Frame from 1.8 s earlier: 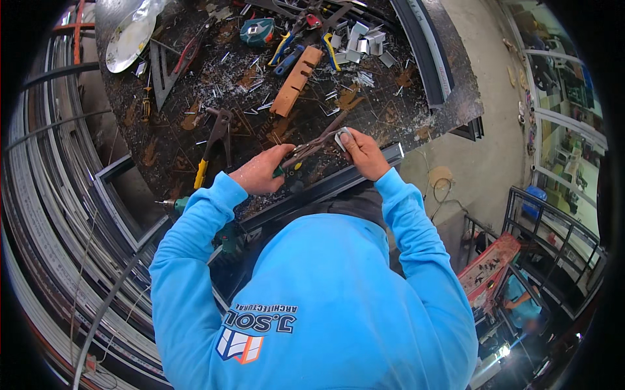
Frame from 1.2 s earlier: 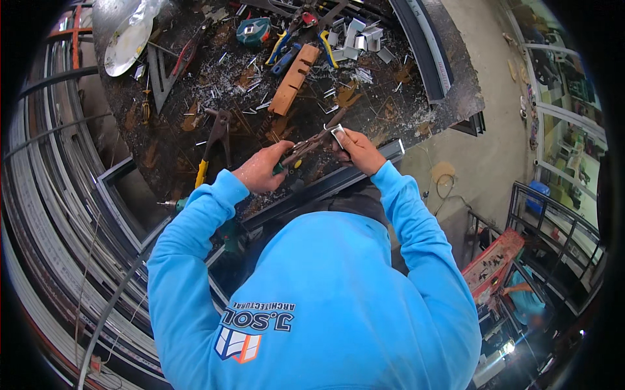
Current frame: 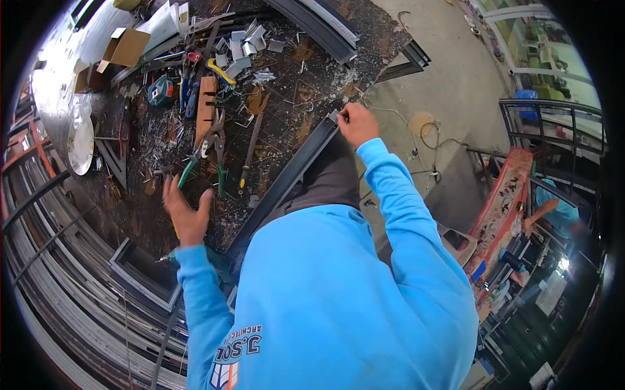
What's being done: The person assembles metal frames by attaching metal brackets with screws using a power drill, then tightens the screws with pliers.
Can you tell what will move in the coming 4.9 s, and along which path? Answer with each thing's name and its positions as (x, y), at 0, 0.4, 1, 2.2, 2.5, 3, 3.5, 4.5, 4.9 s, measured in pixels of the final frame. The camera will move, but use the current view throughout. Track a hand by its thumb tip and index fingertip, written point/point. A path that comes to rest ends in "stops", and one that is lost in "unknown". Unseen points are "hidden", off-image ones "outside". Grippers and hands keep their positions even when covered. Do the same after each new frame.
green power drill: (178, 256) (190, 253) (166, 287) (338, 140) (342, 140) (308, 147) (296, 145) (305, 138) (323, 143)
long dark metal frame profile: (288, 175) (288, 176) (283, 181) (306, 141) (307, 142) (290, 188) stops
small silver metal bracket: (339, 115) (332, 118) hidden (322, 124) (322, 124) (332, 112) (289, 138) stops
left hand: (207, 195)/(176, 179) (206, 251)/(175, 263) (175, 292)/(161, 293) (325, 178)/(307, 134) (325, 179)/(308, 135) (293, 202)/(265, 149) (283, 191)/(259, 146) (285, 185)/(263, 152) (296, 202)/(287, 147)
right hand: (339, 116)/(345, 116) (331, 127)/(332, 120) (329, 127)/(323, 118) (321, 130)/(320, 122) (320, 130)/(320, 122) (333, 115)/(332, 110) (292, 139)/(290, 136) stops

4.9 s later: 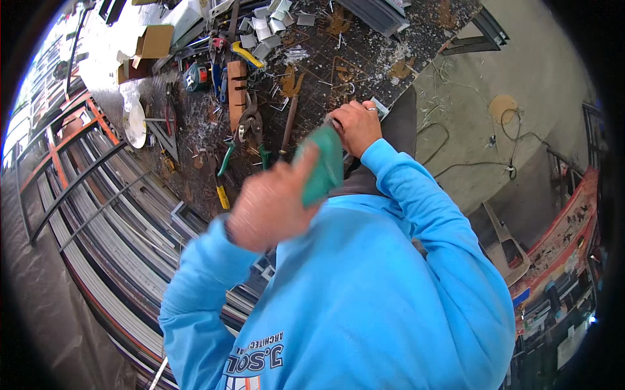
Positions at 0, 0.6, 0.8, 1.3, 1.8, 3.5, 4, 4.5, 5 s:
green power drill: (322, 161) (245, 191) (194, 242) (202, 193) stops
yellow-handled rivet gun: (220, 183) (220, 183) (220, 183) (220, 183) (220, 183) (212, 176) (249, 160) (285, 155) (259, 129)
small silver rivet: hidden hidden hidden hidden hidden (317, 89) (241, 122) (284, 120) (298, 91)
left hand: (314, 205)/(309, 145) (257, 225)/(240, 173) (199, 278)/(194, 236) (225, 193)/(199, 190) (255, 171)/(243, 168) (228, 184)/(228, 183) (275, 166)/(252, 144) (307, 174)/(292, 125) (282, 133)/(275, 112)
right hand: (336, 124)/(332, 119) (343, 120)/(340, 113) (344, 121)/(341, 103) (336, 73)/(338, 62) (279, 68)/(275, 57) (318, 79)/(325, 94) (236, 97)/(237, 116) (290, 90)/(285, 111) (301, 99)/(304, 110)

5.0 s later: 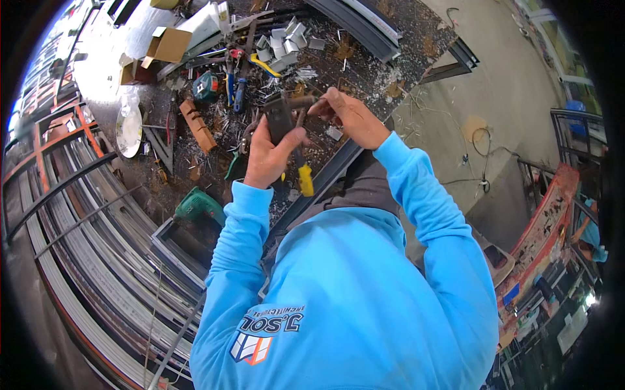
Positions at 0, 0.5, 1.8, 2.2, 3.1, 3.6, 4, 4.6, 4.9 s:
yellow-handled rivet gun: (286, 125) (302, 130) (347, 133) (361, 131) (354, 139) (349, 134) (347, 132) (339, 128) (220, 195)
small silver metal bracket: (334, 133) (383, 115) (371, 118) (371, 119) (371, 119) hidden hidden hidden hidden
left hand: (302, 134)/(293, 118) (315, 138)/(297, 118) (346, 143)/(335, 121) (352, 150)/(346, 131) (346, 155)/(337, 133) (321, 155)/(323, 132) (327, 149)/(325, 132) (336, 147)/(324, 130) (205, 216)/(200, 205)
right hand: (323, 103)/(320, 117) (389, 116)/(392, 115) (371, 126)/(368, 119) (371, 127)/(368, 120) (370, 128)/(367, 121) (369, 129)/(366, 123) (358, 137)/(367, 122) (358, 135)/(368, 123) (364, 124)/(372, 121)

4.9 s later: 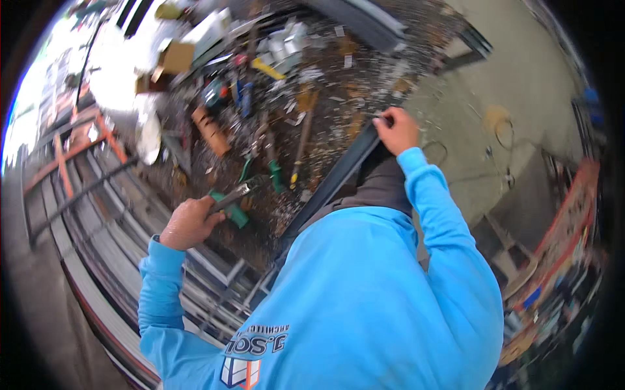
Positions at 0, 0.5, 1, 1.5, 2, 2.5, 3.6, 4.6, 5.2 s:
green power drill: (230, 209) (230, 209) (207, 211) (334, 179) (383, 158) (392, 154) (379, 138) (228, 224) (224, 223)
yellow-handled rivet gun: (229, 199) (278, 165) (278, 165) (278, 165) (278, 165) (278, 165) (278, 165) (278, 165) (259, 171)
long dark metal frame profile: (334, 178) (351, 173) (341, 175) (351, 156) (363, 131) (361, 132) (363, 131) (325, 191) (325, 191)
rusty file with black and yellow handle: (304, 141) (304, 141) (304, 141) (304, 141) (304, 141) (304, 141) (304, 141) (278, 154) (244, 179)
left hand: (218, 218)/(213, 207) (286, 197)/(278, 185) (219, 202)/(214, 212) (323, 218)/(302, 175) (364, 200)/(344, 151) (373, 200)/(351, 151) (363, 169)/(340, 142) (257, 225)/(229, 220) (269, 194)/(260, 187)
right hand: (375, 120)/(384, 118) (381, 136)/(398, 120) (370, 138)/(393, 120) (367, 138)/(388, 121) (367, 136)/(384, 122) (361, 138)/(384, 123) (363, 138)/(384, 123) (304, 115)/(304, 109) (283, 105)/(281, 97)

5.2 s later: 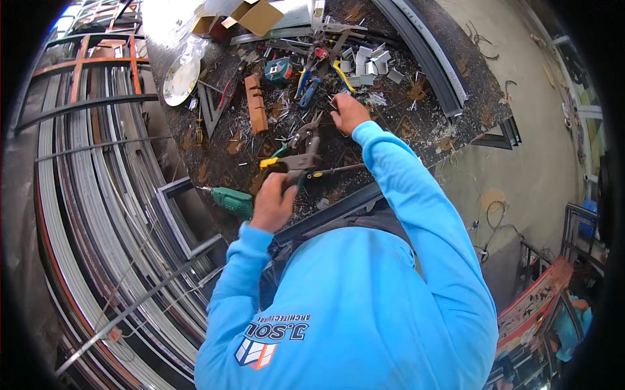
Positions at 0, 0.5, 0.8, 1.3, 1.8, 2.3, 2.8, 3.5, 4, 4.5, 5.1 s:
yellow-handled rivet gun: (298, 164) (310, 177) (320, 170) (357, 169) (375, 152) (401, 168) (402, 169) (384, 174) stops
small silver rivet: (333, 105) (342, 106) (348, 107) (382, 139) (402, 153) hidden hidden hidden hidden hidden hidden
left hand: (295, 190)/(289, 179) (312, 186)/(303, 173) (326, 187)/(320, 177) (358, 187)/(353, 174) (375, 168)/(370, 144) (387, 179)/(391, 156) (388, 180)/(389, 164) (362, 190)/(362, 175) (359, 195)/(354, 174) (355, 199)/(351, 176) (353, 193)/(347, 175)
right hand: (334, 112)/(335, 104) (330, 104)/(332, 101) (344, 109)/(342, 104) (387, 134)/(389, 124) (399, 169)/(403, 153) (402, 177)/(396, 170) (404, 174)/(391, 172) (413, 166)/(393, 164) stops

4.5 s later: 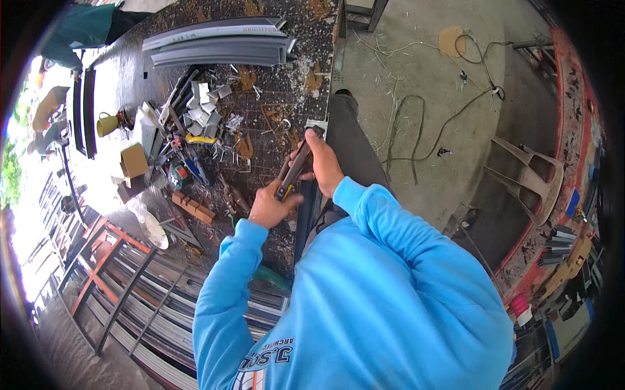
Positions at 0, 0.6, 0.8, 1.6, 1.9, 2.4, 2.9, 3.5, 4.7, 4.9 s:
green power drill: (271, 277) (271, 277) (271, 277) (271, 277) (271, 277) (271, 277) (254, 264) (259, 273) (354, 276) (342, 272)
yellow-handled rivet gun: (295, 168) (296, 167) (295, 169) (227, 198) (239, 160) (254, 154) stops
long dark metal frame profile: (307, 208) (307, 208) (307, 208) (307, 208) (312, 197) (325, 164) stops
small silver metal bracket: (294, 223) (294, 223) (294, 223) (294, 223) (294, 223) (294, 223) (294, 223) (294, 223) (306, 232) (311, 226)
left hand: (304, 203)/(290, 185) (301, 198)/(287, 187) (294, 203)/(279, 188) (215, 239)/(217, 230) (261, 178)/(244, 167) (284, 220)/(261, 223) (270, 251)/(249, 274) (276, 263)/(257, 282) (375, 271)/(354, 290) (361, 264)/(344, 282)
right hand: (309, 133)/(300, 148) (309, 131)/(300, 148) (316, 128)/(301, 146) (237, 167)/(252, 161) (316, 201)/(291, 185) (340, 134)/(308, 140) (293, 131)/(273, 124) (261, 165)/(256, 162) (303, 220)/(306, 233) (306, 215)/(310, 225)

